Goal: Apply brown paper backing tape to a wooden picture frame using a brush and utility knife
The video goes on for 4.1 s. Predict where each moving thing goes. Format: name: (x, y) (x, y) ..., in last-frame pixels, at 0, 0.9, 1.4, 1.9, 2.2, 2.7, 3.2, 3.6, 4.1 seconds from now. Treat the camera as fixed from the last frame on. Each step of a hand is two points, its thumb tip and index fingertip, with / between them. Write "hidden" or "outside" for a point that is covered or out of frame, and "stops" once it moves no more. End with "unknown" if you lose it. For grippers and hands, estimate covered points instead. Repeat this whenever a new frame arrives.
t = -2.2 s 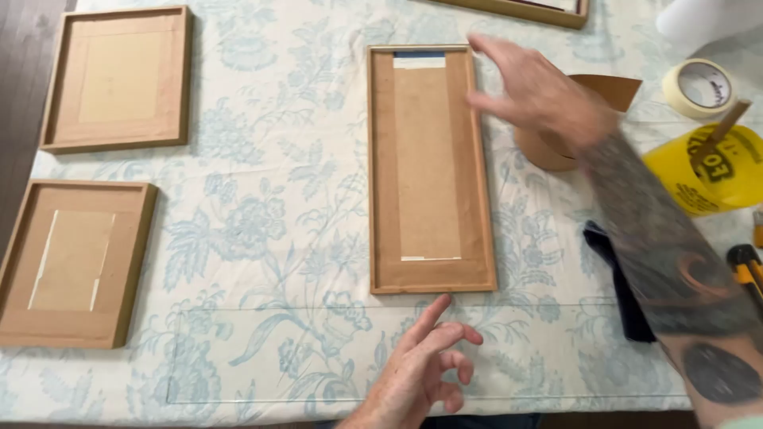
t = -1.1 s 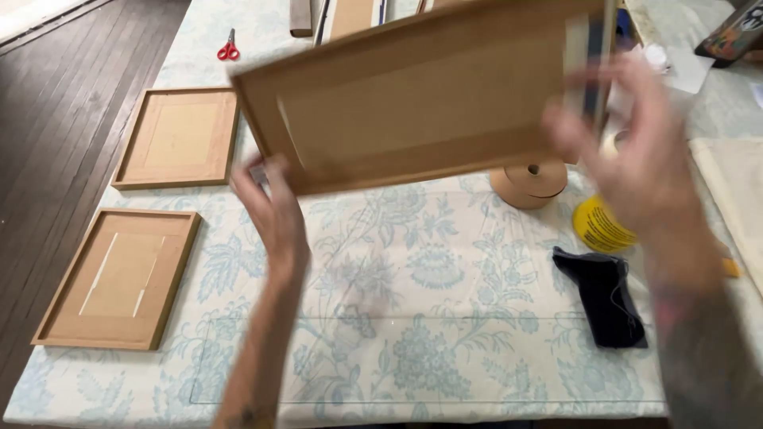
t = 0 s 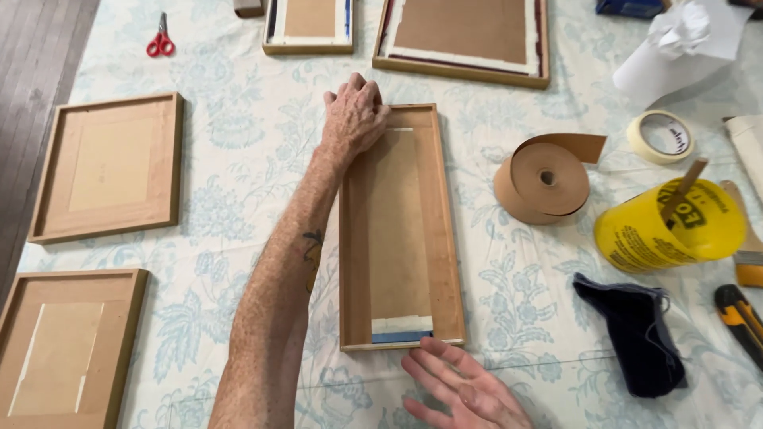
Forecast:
roll of brown paper tape: (542, 180) (542, 180) (542, 180) (542, 180) (542, 180) (542, 180) (555, 181) (547, 184) (588, 196)
left hand: (379, 106)/(374, 101) (349, 151)/(338, 109) (352, 149)/(353, 121) (358, 137)/(352, 136) (367, 136)/(361, 139) (426, 150)/(420, 129) (588, 216)/(554, 128) (559, 221)/(566, 139) (627, 222)/(568, 146)
right hand: (462, 381)/(426, 344) (375, 137)/(352, 113) (393, 141)/(359, 111) (414, 131)/(388, 104) (447, 132)/(422, 98) (486, 135)/(469, 88) (649, 384)/(624, 355) (655, 424)/(629, 393) (570, 344)/(649, 286)

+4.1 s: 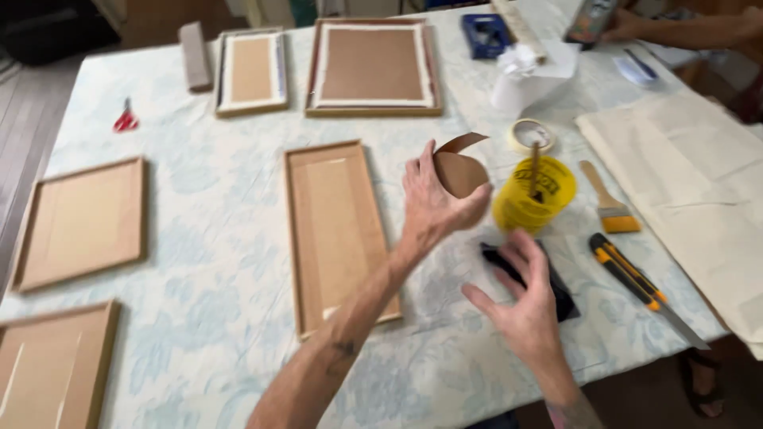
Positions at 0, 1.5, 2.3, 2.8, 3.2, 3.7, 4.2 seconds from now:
roll of brown paper tape: (459, 176) (366, 304) (380, 304) (378, 304) (377, 305) (390, 297) (451, 285)
left hand: (484, 188)/(440, 145) (294, 333)/(289, 329) (284, 333)/(289, 328) (290, 333)/(287, 330) (288, 333)/(288, 330) (292, 337)/(293, 332) (295, 337)/(296, 330)
right hand: (465, 286)/(511, 231) (372, 328)/(376, 282) (384, 323)/(388, 281) (382, 322)/(386, 282) (381, 319)/(385, 281) (395, 320)/(398, 278) (459, 309)/(454, 262)

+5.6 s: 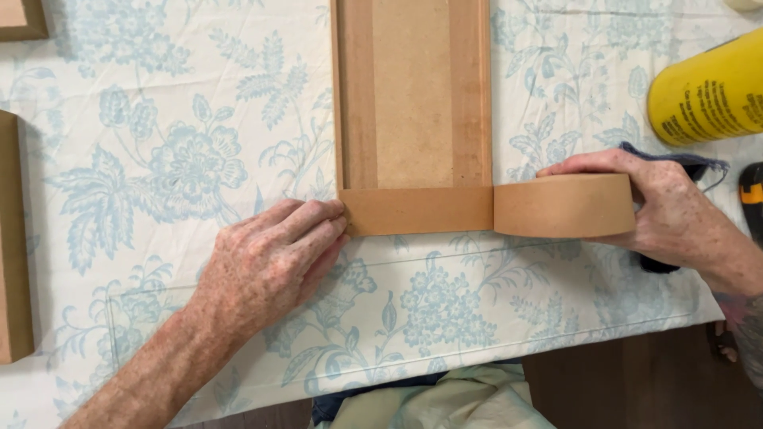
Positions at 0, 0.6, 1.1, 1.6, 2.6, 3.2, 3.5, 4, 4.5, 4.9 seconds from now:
roll of brown paper tape: (563, 206) (556, 214) (597, 199) (652, 204) (621, 171) (622, 180) (619, 171) (609, 147) outside outside
left hand: (342, 233)/(342, 222) (347, 244)/(345, 228) (322, 202)/(302, 198) (477, 199)/(470, 196) (509, 263)/(491, 207) (500, 268)/(485, 240) (561, 317)/(560, 249) outside/(708, 364) (739, 317)/(735, 272) (712, 257)/(687, 227)
right hand: (570, 235)/(558, 169) (572, 234)/(549, 175) (591, 234)/(589, 167) (631, 224)/(693, 148) (618, 189)/(651, 117) (625, 188)/(654, 112) (618, 180)/(647, 94) (615, 150)/(628, 77) (752, 298)/(750, 250) (706, 251)/(707, 212)

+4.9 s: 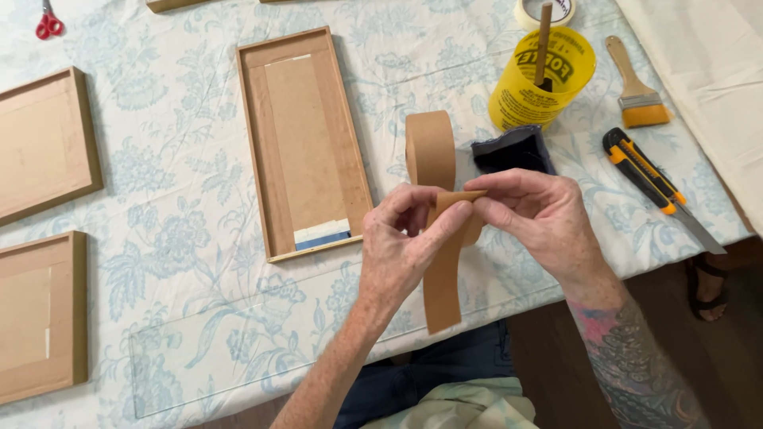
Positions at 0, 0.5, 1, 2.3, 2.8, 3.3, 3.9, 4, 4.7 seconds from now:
left hand: (465, 210)/(447, 196) (454, 200)/(446, 181) (440, 186)/(441, 180) (442, 186)/(441, 179) (444, 191)/(441, 187) (455, 206)/(457, 203) (452, 216)/(451, 210) (453, 223)/(447, 208) (382, 210)/(391, 204)
right hand: (476, 209)/(471, 183) (471, 182)/(465, 175) (486, 168)/(463, 169) (473, 184)/(470, 186) (477, 184)/(470, 187) (459, 196)/(457, 192) (471, 207)/(466, 195) (469, 209)/(466, 202) (468, 220)/(472, 215)

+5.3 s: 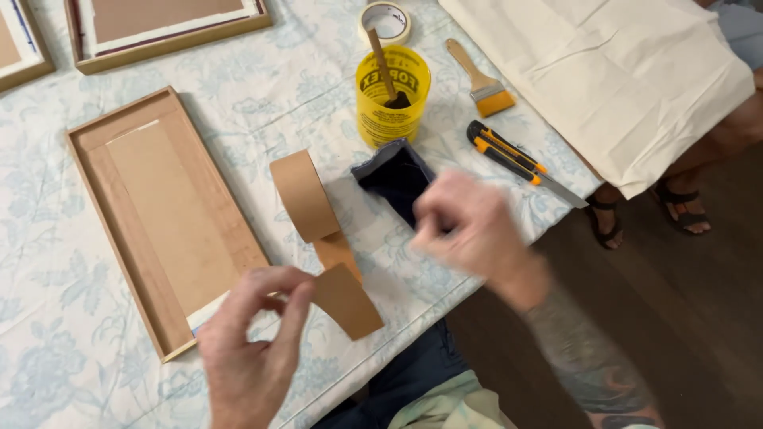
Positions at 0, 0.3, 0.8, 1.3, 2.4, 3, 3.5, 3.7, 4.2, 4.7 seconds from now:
roll of brown paper tape: (304, 197) (304, 197) (304, 197) (304, 197) (304, 197) (304, 197) (304, 197) (304, 197) (293, 186) (284, 143)
strip of brown paper tape: hidden hidden hidden hidden hidden (333, 227) (296, 157) (292, 177) (257, 313) (270, 364)
black and orange utility knife: (513, 157) (509, 148) (544, 150) (470, 169) (434, 175) (522, 155) (504, 143) (499, 142) (483, 141) (483, 141)
left hand: (318, 284)/(319, 286) (310, 270)/(315, 274) (284, 250)/(296, 238) (283, 246)/(298, 238) (350, 246)/(344, 235) (294, 185)/(298, 191) (245, 130)/(258, 129) (232, 146)/(217, 192) (166, 294)/(167, 274) (152, 391)/(148, 374)
right hand: (425, 214)/(427, 212) (506, 170)/(512, 130) (536, 171)/(535, 138) (446, 190)/(451, 172) (414, 174)/(420, 178) (505, 156)/(512, 145) (488, 160)/(511, 123) (452, 159)/(446, 128) (311, 182)/(279, 136) (290, 132)/(312, 120)

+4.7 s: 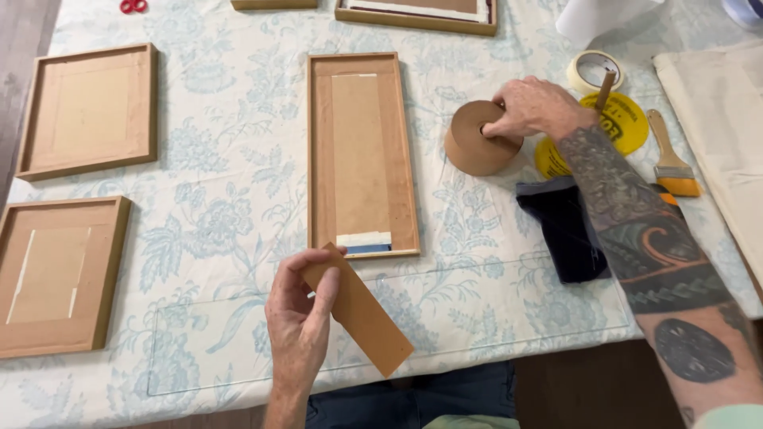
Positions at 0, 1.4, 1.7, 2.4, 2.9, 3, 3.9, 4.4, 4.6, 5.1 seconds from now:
strip of brown paper tape: (359, 311) hidden (386, 341) (386, 341) (386, 341) (386, 341) (398, 311) (411, 305) stops
black foam brush with wooden handle: (603, 93) (606, 105) (653, 103) (665, 110) (640, 226) (636, 242) (487, 281) (393, 303) (388, 305) (513, 293)
left hand: (332, 272)/(331, 259) (611, 170)/(586, 89) (593, 181)/(618, 100) (609, 173)/(616, 90) (552, 208)/(540, 139) (459, 278)/(434, 241) (352, 334)/(344, 311) (341, 323)/(345, 318) stops
right hand: (487, 129)/(507, 128) (595, 98)/(622, 111) (647, 93)/(668, 100) (670, 98)/(676, 101) (636, 226)/(627, 216) (640, 250)/(632, 240) (505, 272)/(498, 269) (400, 304)/(399, 298) (393, 310)/(394, 295) (522, 287)/(520, 284)

